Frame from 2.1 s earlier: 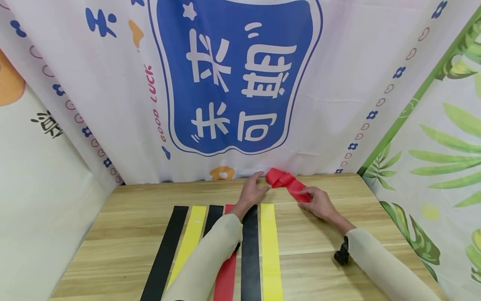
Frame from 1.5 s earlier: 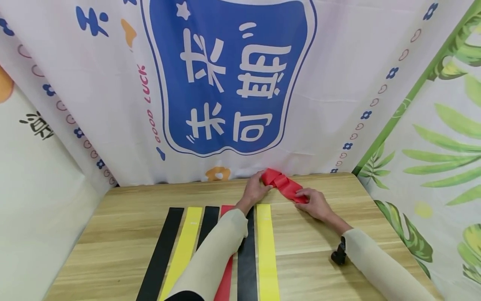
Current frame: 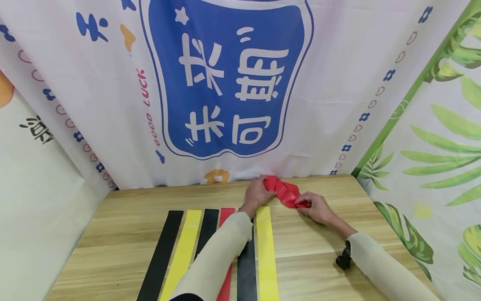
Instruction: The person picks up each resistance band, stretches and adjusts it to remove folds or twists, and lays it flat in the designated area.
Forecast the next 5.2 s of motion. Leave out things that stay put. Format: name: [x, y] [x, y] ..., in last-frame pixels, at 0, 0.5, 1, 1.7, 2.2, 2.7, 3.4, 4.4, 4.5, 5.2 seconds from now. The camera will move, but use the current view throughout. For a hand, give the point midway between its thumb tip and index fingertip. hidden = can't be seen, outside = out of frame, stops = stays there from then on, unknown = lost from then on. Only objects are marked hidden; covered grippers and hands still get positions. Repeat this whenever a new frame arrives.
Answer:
red resistance band: [286, 191] [281, 192] [278, 191] [276, 195] [279, 200] [284, 201] [290, 200] [298, 204] [299, 204] [295, 205]
left hand: [265, 186] [255, 183] [248, 183] [240, 184] [242, 183] [248, 183] [254, 184] [269, 190] [270, 191] [272, 198]
right hand: [290, 206] [292, 208] [295, 207] [297, 202] [299, 200] [305, 194] [313, 194] [322, 197] [321, 197] [308, 199]

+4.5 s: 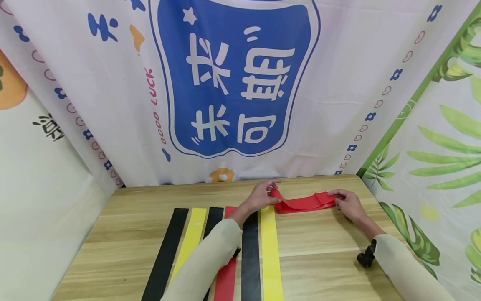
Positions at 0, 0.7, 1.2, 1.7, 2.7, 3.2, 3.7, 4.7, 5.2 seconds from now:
red resistance band: [304, 203] [300, 205] [300, 205] [303, 204] [310, 203] stops
left hand: [275, 190] [277, 197] [276, 200] [278, 202] [280, 209] [280, 211] [281, 210] [283, 218] [286, 231]
right hand: [326, 197] [313, 198] [314, 201] [321, 197] [333, 190] [335, 187] [334, 183] [332, 172] [323, 170]

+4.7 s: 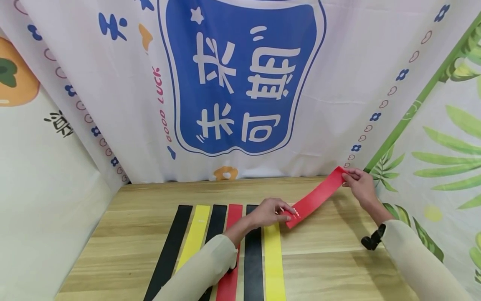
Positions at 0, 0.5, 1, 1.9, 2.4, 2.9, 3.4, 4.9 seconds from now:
red resistance band: [316, 198] [314, 201] [310, 212] [300, 233] [294, 242] [294, 246] stops
left hand: [286, 216] [289, 229] [293, 245] [293, 275] [293, 284] [294, 289] [296, 294] [288, 278]
right hand: [336, 172] [327, 169] [315, 172] [293, 189] [286, 197] [283, 202] stops

